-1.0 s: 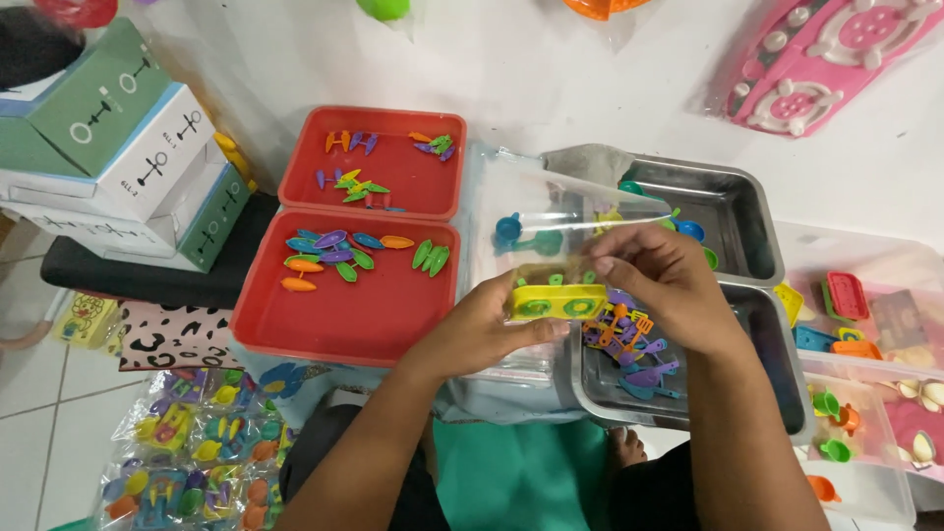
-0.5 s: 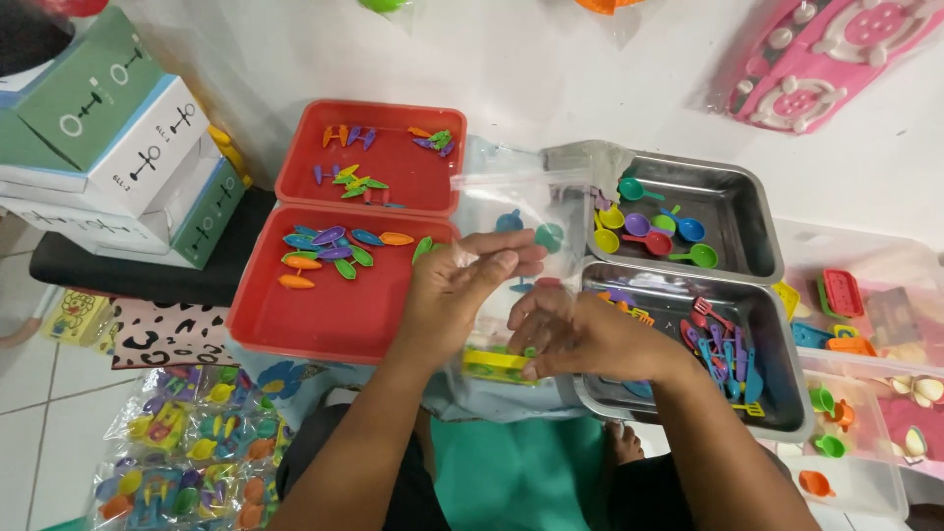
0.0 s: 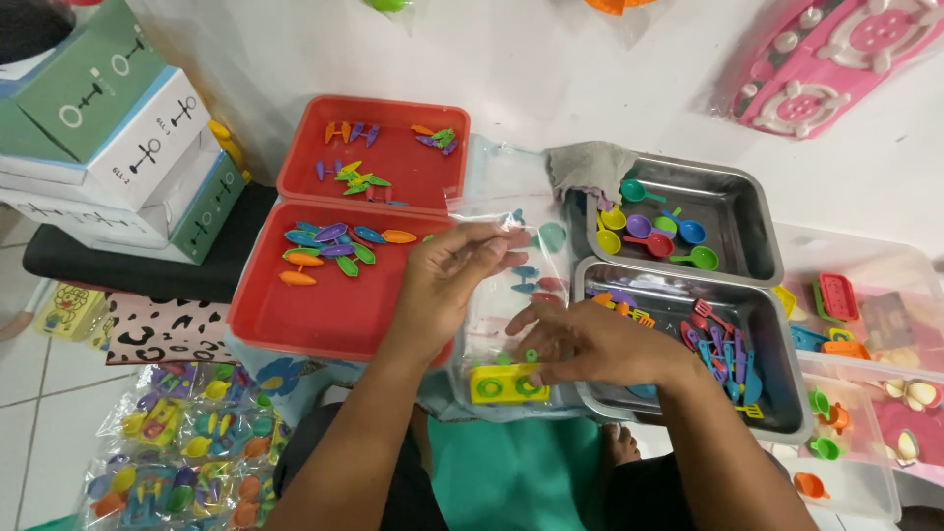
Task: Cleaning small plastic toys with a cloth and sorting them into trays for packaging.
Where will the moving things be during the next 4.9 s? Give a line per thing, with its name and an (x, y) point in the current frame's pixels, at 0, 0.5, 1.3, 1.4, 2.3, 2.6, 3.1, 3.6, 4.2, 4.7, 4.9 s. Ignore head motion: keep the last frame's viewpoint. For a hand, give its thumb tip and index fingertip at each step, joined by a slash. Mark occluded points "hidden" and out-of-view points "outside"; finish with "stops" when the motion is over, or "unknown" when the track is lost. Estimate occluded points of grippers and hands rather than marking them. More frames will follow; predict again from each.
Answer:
clear plastic zip bag: (509, 299) (510, 310) (509, 308) (509, 306) (522, 323) (535, 331) (546, 330) (542, 331) stops
yellow and green toy stove: (509, 383) (505, 387) (499, 393) (499, 393) (499, 399) (515, 391) (531, 387) (527, 393) stops
red two-piece plastic toy: (549, 291) (549, 291) (552, 297) (552, 298) (622, 245) (618, 239) (618, 251) (609, 259) (599, 259) (587, 266) (580, 267)
left hand: (499, 242)/(510, 228) (503, 237)/(514, 224) (512, 241)/(522, 227) (514, 242)/(523, 227) (539, 274)/(548, 256) (559, 297)/(568, 281) (564, 302)/(570, 280) (566, 303)/(567, 273) (563, 302)/(564, 265) (558, 291)/(563, 265) (549, 287)/(557, 265)
right hand: (539, 370)/(518, 337) (605, 273)/(597, 242) (555, 288)/(564, 276) (552, 293)/(562, 281) (639, 258)/(638, 223) (616, 272)/(622, 242) (610, 283)/(614, 256) (605, 287)/(599, 241) (599, 288)/(596, 239) (580, 300)/(582, 230) (570, 304)/(558, 249)

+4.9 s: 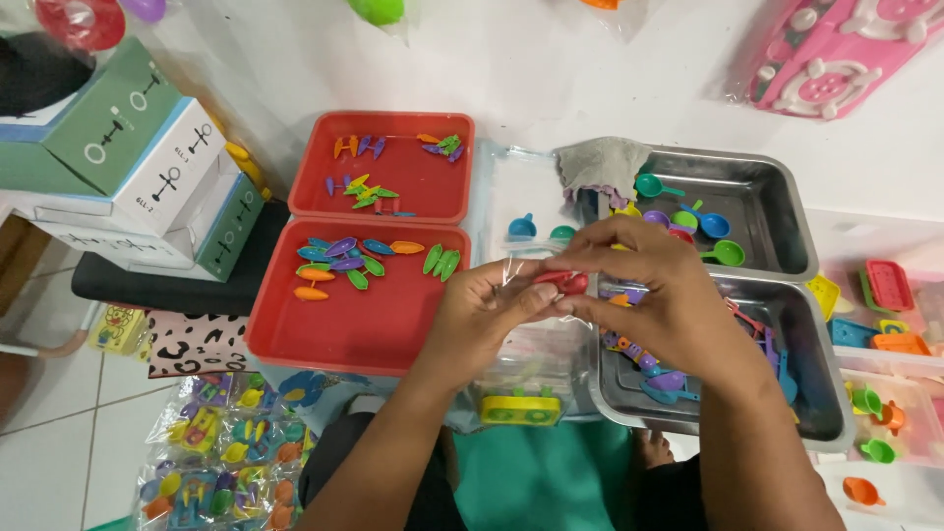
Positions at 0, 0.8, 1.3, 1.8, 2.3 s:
clear plastic zip bag: (534, 339) (531, 335) (534, 331) (592, 299) (620, 293)
yellow and green toy stove: (519, 409) (520, 407) (523, 405) (563, 381) (559, 386)
red two-piece plastic toy: (563, 282) (552, 284) (553, 291) (591, 273) (595, 294)
left hand: (546, 297)/(555, 273) (543, 291)/(551, 266) (547, 290)/(553, 267) (580, 366)/(606, 345) (578, 351)/(607, 338)
right hand: (567, 315)/(550, 259) (546, 327)/(543, 255) (575, 321)/(580, 237) (607, 303)/(607, 268) (663, 246)/(646, 221)

